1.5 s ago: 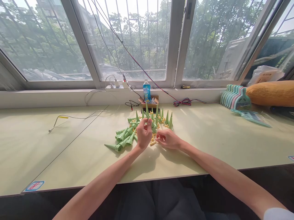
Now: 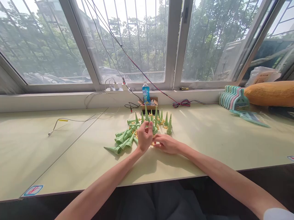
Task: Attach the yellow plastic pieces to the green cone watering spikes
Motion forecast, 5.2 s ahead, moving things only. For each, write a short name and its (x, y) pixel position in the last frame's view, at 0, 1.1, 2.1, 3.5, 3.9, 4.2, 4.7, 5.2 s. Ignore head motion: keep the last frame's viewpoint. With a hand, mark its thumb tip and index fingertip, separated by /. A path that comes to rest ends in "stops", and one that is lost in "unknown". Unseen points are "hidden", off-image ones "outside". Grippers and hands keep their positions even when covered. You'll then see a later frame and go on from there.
green cone watering spike: (147, 127) (148, 128) (150, 129) (150, 129) (151, 129) (153, 128) (156, 127) (157, 127)
small yellow plastic valve: (153, 144) (159, 128) (158, 128) (157, 127) (157, 129) (159, 129) (159, 128) (160, 126)
right hand: (155, 146)/(150, 144) (161, 128)/(163, 128) (160, 129)/(162, 129) (160, 129)/(158, 128) (159, 129)/(159, 131) (160, 130)/(162, 134) (161, 128)/(163, 134) (163, 126)/(162, 128)

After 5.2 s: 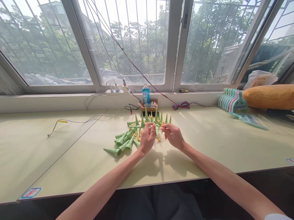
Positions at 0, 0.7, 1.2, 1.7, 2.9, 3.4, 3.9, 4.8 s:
green cone watering spike: (157, 129) (161, 135) (161, 132) (157, 130) (160, 127) (161, 124) (160, 131) (160, 129)
left hand: (155, 125)/(155, 127) (160, 130)/(158, 126) (160, 129)/(156, 124) (153, 124)/(158, 139) (161, 131)/(163, 131) (158, 126)/(157, 129) (158, 128)/(160, 140) (163, 134)/(159, 138)
right hand: (163, 127)/(162, 130) (163, 127)/(166, 133) (165, 125)/(167, 131) (162, 128)/(162, 130) (164, 126)/(168, 134) (166, 124)/(167, 130) (163, 127)/(163, 130) (165, 126)/(168, 135)

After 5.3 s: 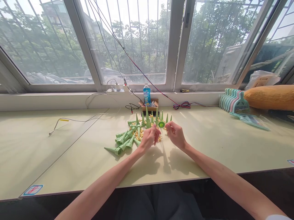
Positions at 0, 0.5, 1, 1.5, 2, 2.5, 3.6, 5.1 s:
green cone watering spike: (162, 125) (160, 130) (161, 128) (161, 127) (159, 129) (162, 132) (161, 127) (161, 127)
left hand: (157, 124)/(160, 135) (158, 126)/(159, 138) (162, 131)/(163, 127) (162, 131)/(163, 125) (158, 126)/(158, 140) (161, 129)/(158, 138) (156, 125)/(160, 136) (162, 131)/(163, 126)

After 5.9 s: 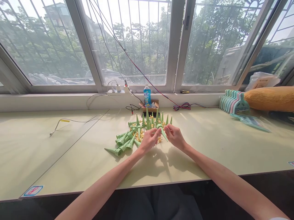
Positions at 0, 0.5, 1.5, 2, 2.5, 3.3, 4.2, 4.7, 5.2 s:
left hand: (162, 129)/(160, 137) (165, 135)/(161, 136) (158, 127)/(160, 137) (162, 131)/(161, 136) (163, 134)/(166, 127) (161, 128)/(162, 139) (165, 134)/(164, 134) (157, 125)/(162, 136) (161, 128)/(164, 138)

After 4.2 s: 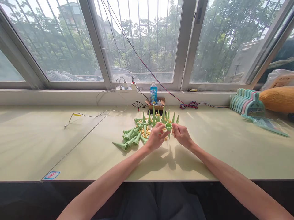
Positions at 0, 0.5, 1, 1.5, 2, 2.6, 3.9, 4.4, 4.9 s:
left hand: (171, 131)/(169, 132) (163, 122)/(167, 133) (167, 125)/(169, 135) (170, 129)/(168, 136) (171, 133)/(173, 127) (168, 132)/(172, 124) (171, 132)/(168, 131) (169, 128)/(166, 127) (166, 124)/(169, 135)

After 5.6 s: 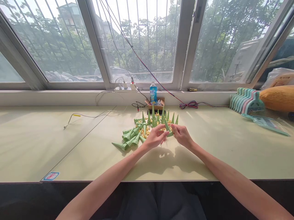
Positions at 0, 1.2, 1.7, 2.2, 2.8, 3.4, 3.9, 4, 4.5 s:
left hand: (171, 132)/(172, 128) (167, 126)/(168, 138) (171, 131)/(168, 137) (171, 133)/(168, 129) (164, 123)/(169, 136) (169, 128)/(168, 136) (172, 133)/(169, 131) (172, 133)/(169, 130) (170, 133)/(171, 128)

